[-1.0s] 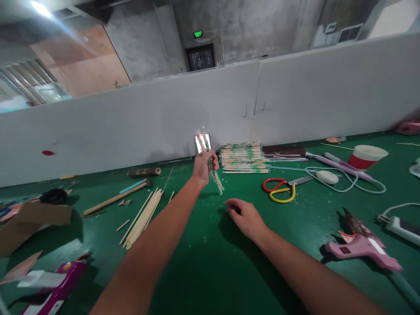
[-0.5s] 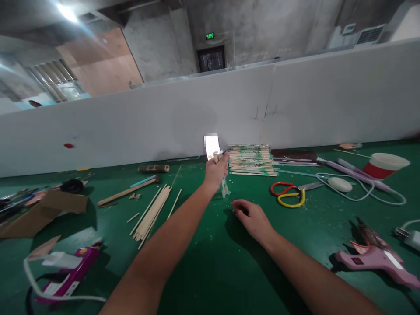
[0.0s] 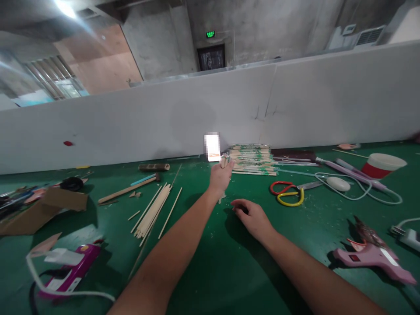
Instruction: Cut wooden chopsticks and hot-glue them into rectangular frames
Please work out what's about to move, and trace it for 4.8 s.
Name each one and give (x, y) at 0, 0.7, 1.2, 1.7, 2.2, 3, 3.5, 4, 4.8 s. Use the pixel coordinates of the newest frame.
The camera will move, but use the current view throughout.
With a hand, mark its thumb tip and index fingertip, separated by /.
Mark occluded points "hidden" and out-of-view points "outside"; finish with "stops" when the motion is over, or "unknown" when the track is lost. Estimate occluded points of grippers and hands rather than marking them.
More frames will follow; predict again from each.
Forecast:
bunch of wrapped chopsticks: (224, 174) (226, 175) (230, 198) (232, 197) (242, 192) (218, 191) (208, 198) hidden hidden
right hand: (238, 210)/(231, 205) (240, 200)/(240, 185) (211, 190)/(217, 209) (216, 191)/(231, 206) (226, 190)/(235, 207) (212, 202)/(206, 201) (211, 211)/(220, 218) (226, 196)/(229, 210) (220, 199)/(227, 210)

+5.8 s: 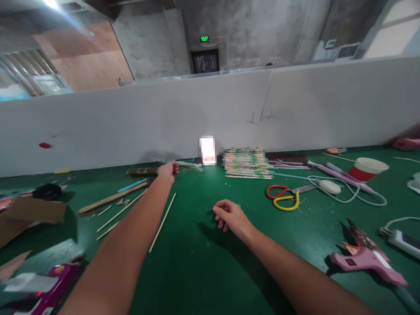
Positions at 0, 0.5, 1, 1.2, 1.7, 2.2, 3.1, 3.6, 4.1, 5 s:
clear green-printed plastic wrappers: (195, 174) (172, 162) stops
bunch of wrapped chopsticks: hidden hidden hidden hidden (235, 162) (223, 157) (227, 206) (226, 208) (207, 195) (194, 186)
right hand: (213, 208)/(215, 209) (215, 212)/(212, 215) (215, 212)/(213, 214) (214, 211)/(213, 214) (214, 211)/(212, 213) (221, 202)/(218, 201) (228, 191)/(221, 187) (229, 192)/(221, 188) (243, 181)/(236, 180) (227, 208)/(235, 225)

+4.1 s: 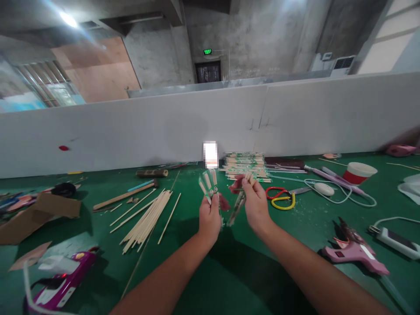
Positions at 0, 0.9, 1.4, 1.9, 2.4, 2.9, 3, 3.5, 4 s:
bunch of wrapped chopsticks: (211, 192) (200, 184) (202, 196) (208, 195) (204, 196) (223, 202) (222, 204) (217, 202) (201, 197)
small bunch of wrapped chopsticks: (240, 199) (240, 208) (242, 209) (239, 208) (236, 207) (232, 205) hidden hidden hidden
left hand: (217, 193)/(221, 197) (211, 182)/(209, 179) (208, 175)/(206, 174) (220, 185)/(210, 199) (216, 189)/(216, 201) (225, 189)/(233, 187) (219, 184)/(228, 180) (225, 185)/(227, 182) (191, 169)/(191, 181)
right hand: (242, 179)/(236, 179) (228, 204)/(236, 219) (229, 203)/(236, 217) (227, 205)/(235, 219) (226, 204)/(226, 210) (219, 208)/(221, 214) (214, 216)/(218, 216) (219, 223)/(217, 220) (215, 226)/(215, 228)

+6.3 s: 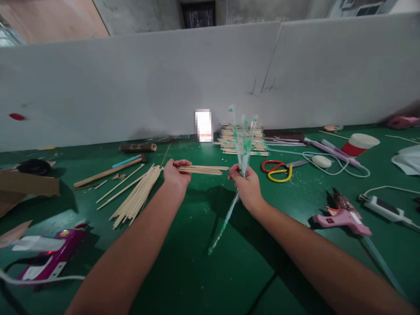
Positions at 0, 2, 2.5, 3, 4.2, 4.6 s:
clear green-printed plastic wrappers: (241, 166) (254, 172) stops
pile of bare wooden chopsticks: (138, 195) (144, 193) (148, 190) (145, 182) (122, 166) (142, 169)
left hand: (173, 158)/(172, 162) (161, 181)/(142, 175) (159, 186)/(148, 169) (151, 188)/(146, 177) (139, 162)/(136, 163) (149, 175)/(143, 174)
right hand: (231, 169)/(234, 170) (246, 163)/(252, 169) (246, 163)/(251, 170) (245, 164)/(251, 170) (244, 163)/(248, 168) (243, 163)/(246, 166)

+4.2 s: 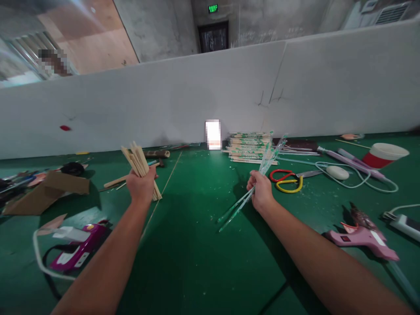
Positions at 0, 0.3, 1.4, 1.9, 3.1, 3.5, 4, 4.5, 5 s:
clear green-printed plastic wrappers: (257, 179) (258, 179) (258, 181) (255, 172) (188, 142) (187, 147) stops
pile of bare wooden chopsticks: (141, 171) (157, 173) (161, 195) (157, 197) stops
bunch of wrapped chopsticks: hidden hidden hidden hidden hidden hidden (242, 142) (236, 144) (232, 175)
left hand: (156, 167)/(153, 168) (163, 180)/(158, 178) (189, 179)/(182, 173) (223, 180)/(228, 184) (197, 141)/(193, 130) (252, 155)/(253, 149) (248, 145)/(249, 143) (242, 142)/(244, 149) (238, 181)/(240, 176)
right hand: (251, 172)/(255, 176) (250, 172)/(253, 174) (251, 170)/(256, 176) (254, 168)/(249, 170) (226, 185)/(222, 179) (227, 187)/(222, 182) (227, 187)/(222, 183) (249, 168)/(247, 162) (237, 170)/(235, 166)

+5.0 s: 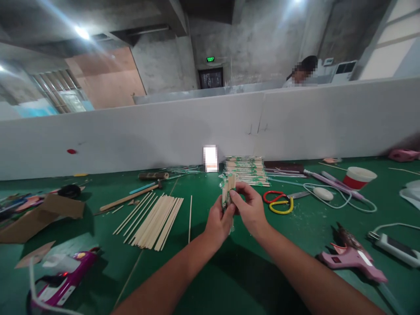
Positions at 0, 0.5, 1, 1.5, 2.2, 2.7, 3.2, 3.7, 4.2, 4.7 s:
bunch of wrapped chopsticks: (228, 197) (233, 203) (245, 205) (243, 210) (227, 201) (178, 180) hidden hidden hidden hidden
small bunch of wrapped chopsticks: hidden hidden (220, 199) (225, 203) (213, 214) (213, 214) (213, 214) (223, 205) (225, 210) (230, 205)
clear green-printed plastic wrappers: hidden hidden hidden hidden hidden (220, 203) (248, 194) (260, 196) (253, 188) (250, 181)
left hand: (233, 202)/(235, 198) (233, 202)/(231, 194) (226, 197)/(230, 199) (228, 209)/(223, 196) (244, 200)/(239, 191) (136, 151)/(151, 160) (175, 199)/(174, 199) (219, 215)/(219, 207) (234, 198)/(235, 211) (241, 202)/(241, 198)
right hand: (232, 192)/(230, 188) (239, 192)/(236, 187) (238, 195)/(240, 189) (236, 189)/(237, 192) (222, 209)/(223, 213) (226, 208)/(232, 221) (237, 199)/(237, 214) (247, 197)/(244, 210) (237, 192)/(237, 194) (232, 192)/(234, 200)

